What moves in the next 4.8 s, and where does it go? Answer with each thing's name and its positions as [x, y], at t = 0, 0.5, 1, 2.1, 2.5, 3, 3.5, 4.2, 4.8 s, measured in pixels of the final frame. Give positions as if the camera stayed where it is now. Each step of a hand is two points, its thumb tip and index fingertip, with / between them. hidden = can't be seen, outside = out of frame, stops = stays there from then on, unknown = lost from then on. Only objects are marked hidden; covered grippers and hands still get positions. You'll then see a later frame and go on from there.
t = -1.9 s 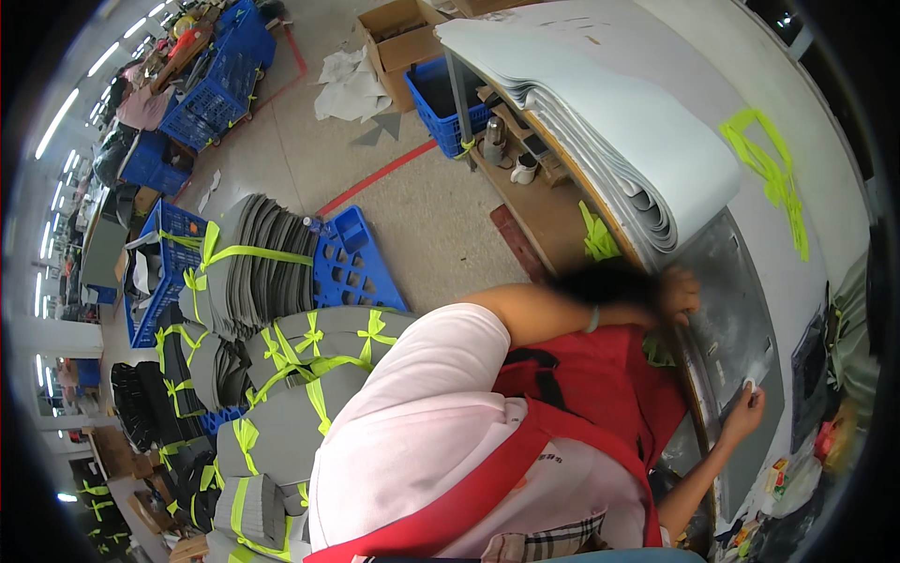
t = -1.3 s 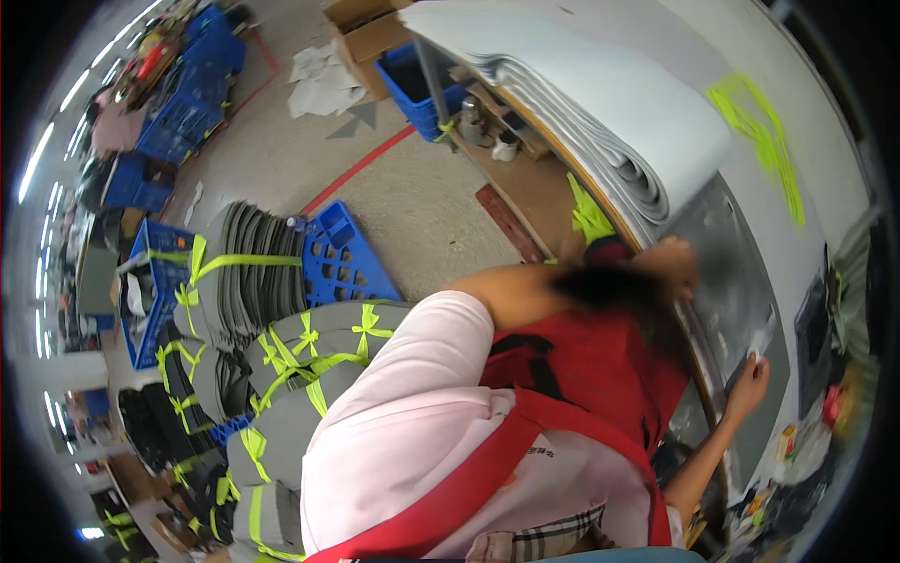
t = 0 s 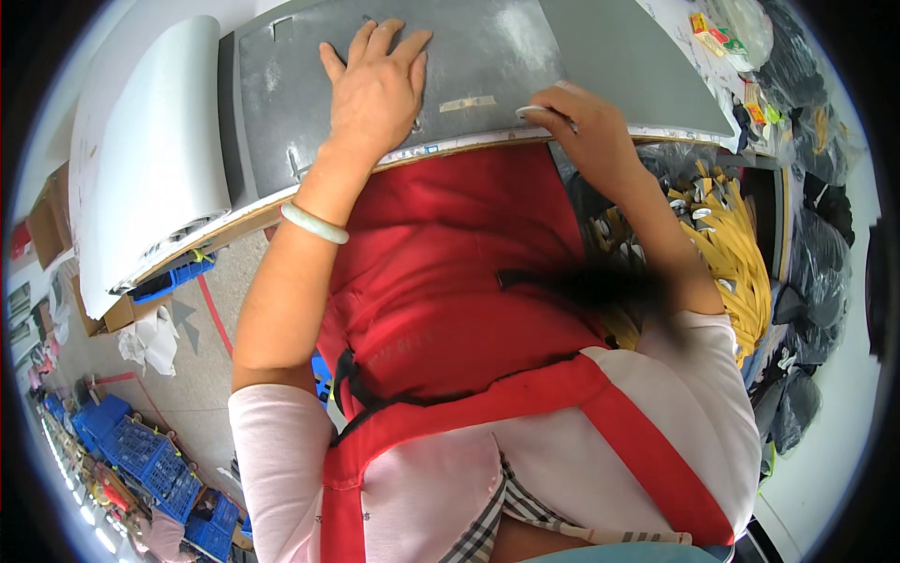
round white tailor's chalk: [533, 111] [555, 112] outside outside hidden hidden hidden [319, 144] [331, 141]
left hand: [420, 57]/[424, 33] [418, 57]/[422, 31] [422, 65]/[427, 39] [431, 66]/[433, 39] [442, 70]/[443, 32] [442, 66]/[440, 33] [446, 62]/[437, 41] [464, 73]/[445, 27] [466, 61]/[452, 20]
right hand: [534, 113]/[537, 104] [549, 100]/[556, 90] outside outside [281, 10]/[297, 5] [281, 13]/[294, 7] [291, 10]/[297, 10] [314, 138]/[323, 130] [335, 135]/[341, 116]

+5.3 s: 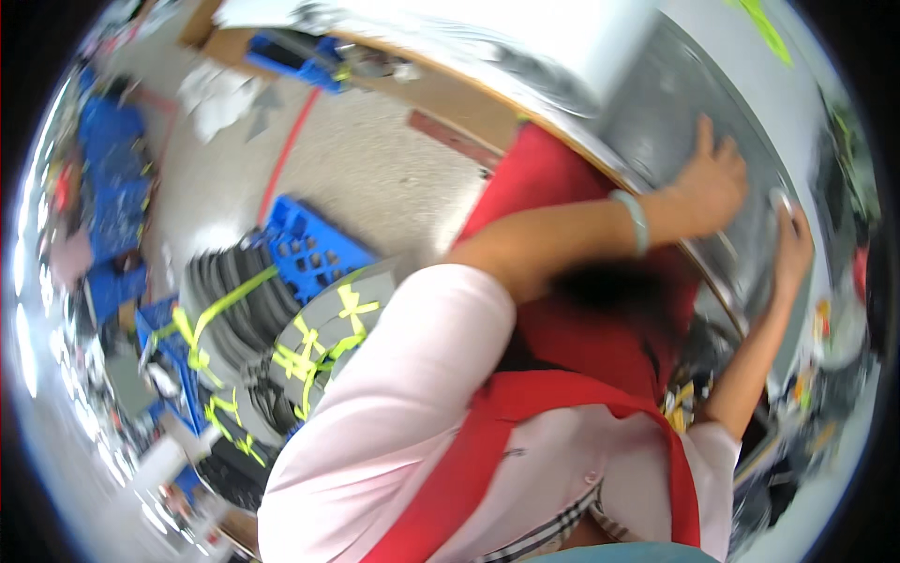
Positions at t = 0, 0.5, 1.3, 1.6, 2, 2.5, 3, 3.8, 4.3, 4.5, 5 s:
round white tailor's chalk: [780, 201] [808, 228] [820, 229] [819, 233] [809, 252] [823, 287] [811, 301] [798, 216] [776, 239] [774, 246] [777, 248]
gray slotted marking template: [703, 162] [720, 165] [755, 142] [771, 170] [773, 200] [811, 250] [786, 204] [729, 145] [723, 170] [722, 176] [711, 175]
gray fabric sheet with white backing: [787, 338] [787, 338] [787, 338] [787, 338] [741, 260] [687, 198] outside outside outside stops
left hand: [722, 199]/[732, 181] [735, 200]/[740, 182] [696, 249]/[701, 232] [693, 237]/[694, 226] [689, 229]/[694, 227] [725, 303]/[732, 305] [773, 153]/[782, 148] [222, 5]/[179, 16] [659, 161]/[667, 140] [650, 172]/[657, 148] [626, 180]/[638, 154]
right hand: [781, 206]/[782, 201] [808, 228]/[804, 225] [817, 216]/[804, 197] [817, 235]/[805, 212] [809, 253]/[804, 236] [829, 304]/[831, 276] [808, 299]/[803, 273] [800, 220]/[790, 204] [777, 235]/[773, 232] [775, 247]/[771, 243] [779, 249]/[774, 251]

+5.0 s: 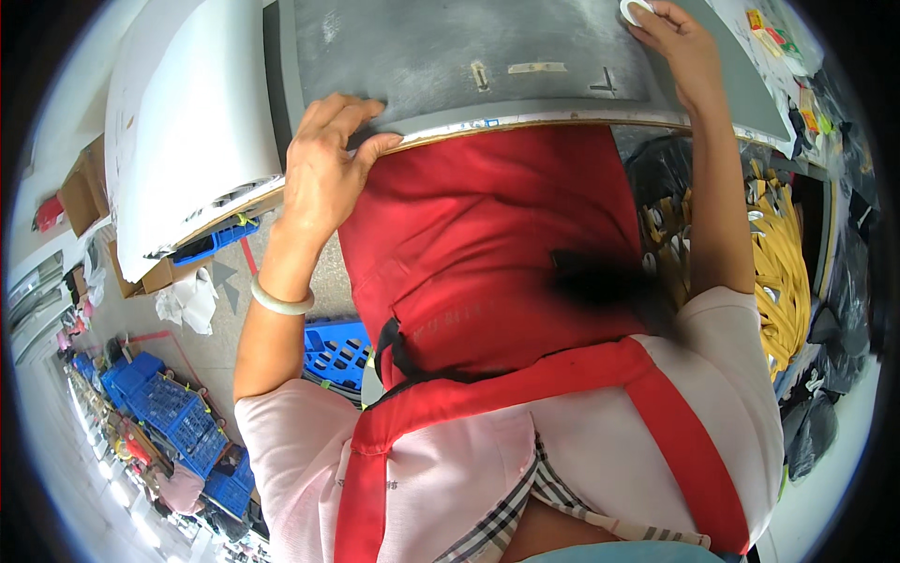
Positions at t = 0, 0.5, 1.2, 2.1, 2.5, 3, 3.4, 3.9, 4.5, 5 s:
round white tailor's chalk: [636, 10] [631, 17] [633, 27] [623, 31] [623, 20] [614, 46] [599, 93] [621, 90] outside outside
left hand: [391, 140]/[375, 111] [386, 141]/[374, 122] [386, 141]/[375, 128] [381, 142]/[371, 126] [449, 109]/[445, 95] [522, 53]/[526, 40] [535, 45]/[539, 22] [531, 42]/[533, 18] [533, 56]/[537, 29] [533, 54]/[537, 28]
right hand: [638, 9]/[637, 16] [638, 12]/[636, 16] [639, 17]/[636, 20] [623, 19]/[625, 28] [620, 21]/[621, 18] [611, 53]/[613, 48] [599, 91]/[600, 87] [611, 92]/[618, 81] outside outside

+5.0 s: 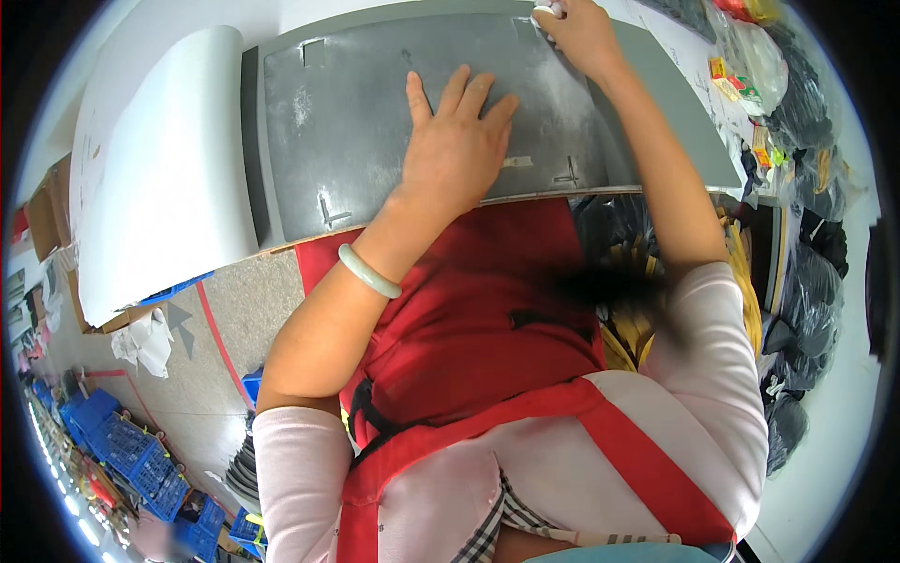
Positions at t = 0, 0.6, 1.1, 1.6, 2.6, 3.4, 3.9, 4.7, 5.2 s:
round white tailor's chalk: [544, 14] [403, 2] [322, 34] [330, 44] [346, 194] [577, 49] [573, 45] hidden hidden
gray slotted marking template: [429, 113] [429, 113] [429, 113] [429, 113] [429, 113] [429, 113] [441, 109] [497, 50] [481, 68]
gray fabric sheet with white backing: [682, 120] [682, 120] [682, 120] [682, 120] [682, 120] [682, 120] [682, 120] [495, 138] [493, 148]
left hand: [504, 129]/[509, 102] [511, 132]/[513, 100] [517, 127]/[512, 93] [525, 129]/[520, 84] [517, 125]/[519, 95] [504, 121]/[506, 94] [495, 117]/[498, 92] [443, 191]/[442, 176] [439, 190]/[442, 172]
right hand: [542, 12]/[555, 14] [401, 3]/[410, 7] [321, 34]/[334, 22] [328, 41]/[340, 38] [365, 182]/[368, 164] [571, 45]/[570, 43] [583, 45]/[575, 45] [669, 5]/outside [651, 12]/[614, 3]

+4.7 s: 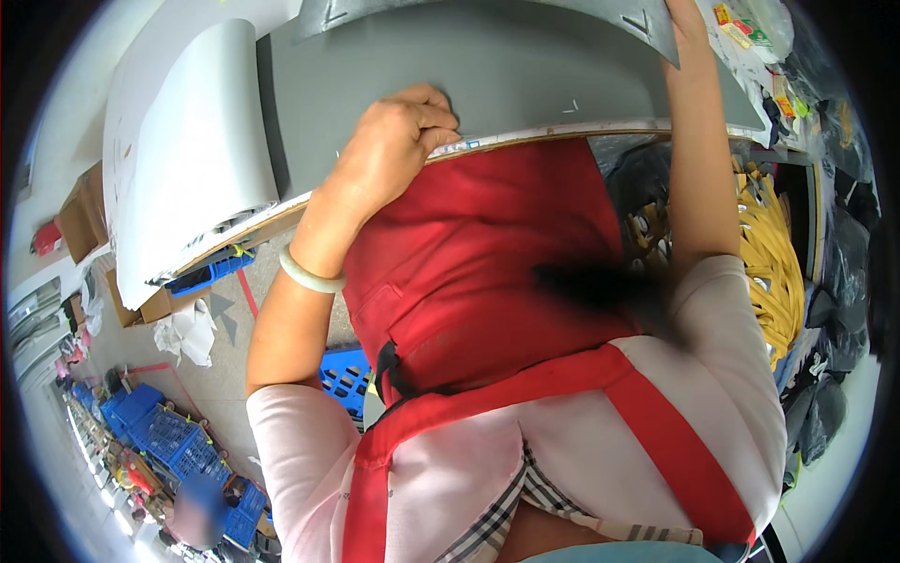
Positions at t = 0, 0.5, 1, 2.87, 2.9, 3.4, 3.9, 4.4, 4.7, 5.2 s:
round white tailor's chalk: hidden hidden hidden [682, 28] [680, 26] [644, 7] [608, 23] [606, 28] [602, 33] [604, 38]
gray slotted marking template: [485, 3] [472, 20] [469, 29] [537, 0] [537, 6] [504, 29] [457, 57] [449, 66] stops
gray fabric sheet with white backing: [492, 77] [492, 88] [495, 96] [249, 69] [234, 85] [204, 160] [196, 148] stops
left hand: [452, 135]/[450, 122] [448, 135]/[450, 118] [449, 131]/[447, 120] [140, 100]/[146, 92] [98, 156]/[105, 153] [133, 277]/[131, 306] [388, 157]/[382, 131] [383, 169]/[367, 147] [382, 170]/[363, 154] [383, 168]/[363, 154]
right hand: outside outside outside [687, 33]/[649, 19] [681, 28]/[643, 16] [641, 10]/[615, 8] [603, 21]/[604, 22] [610, 25]/[609, 30] stops

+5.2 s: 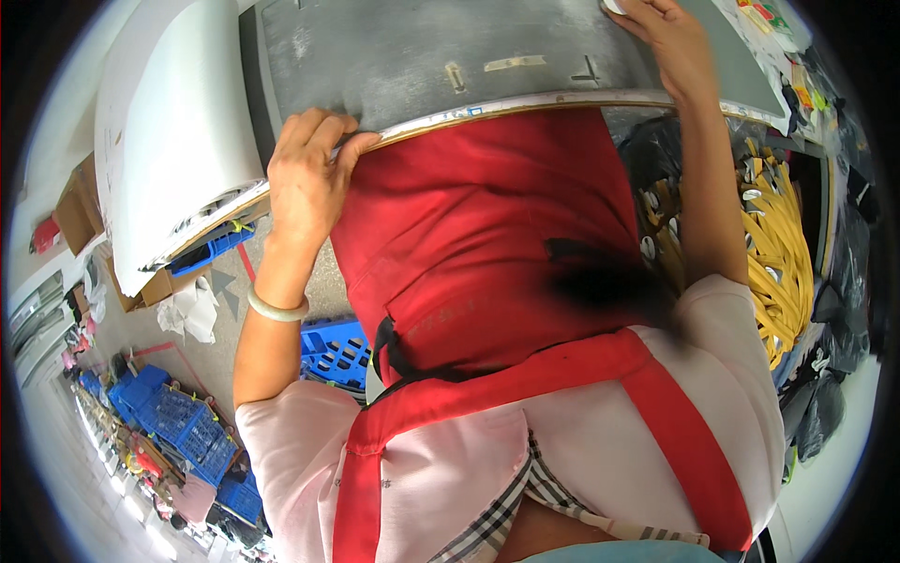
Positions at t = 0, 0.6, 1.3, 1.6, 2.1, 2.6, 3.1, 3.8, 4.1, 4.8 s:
round white tailor's chalk: [615, 4] [605, 10] [594, 4] [616, 8] [595, 61] [598, 61] outside outside outside outside
left hand: [373, 140]/[351, 127] [358, 141]/[341, 134] [369, 136]/[349, 123] [519, 52]/[511, 50] [507, 37]/[519, 15] [508, 42]/[515, 16] [508, 40]/[519, 13] [502, 58]/[513, 24] [511, 51]/[524, 20] [529, 51]/[528, 19]
right hand: outside outside [611, 12]/[610, 15] [615, 6]/[611, 4] [598, 62]/[595, 54] [588, 64]/[594, 57] outside outside outside outside

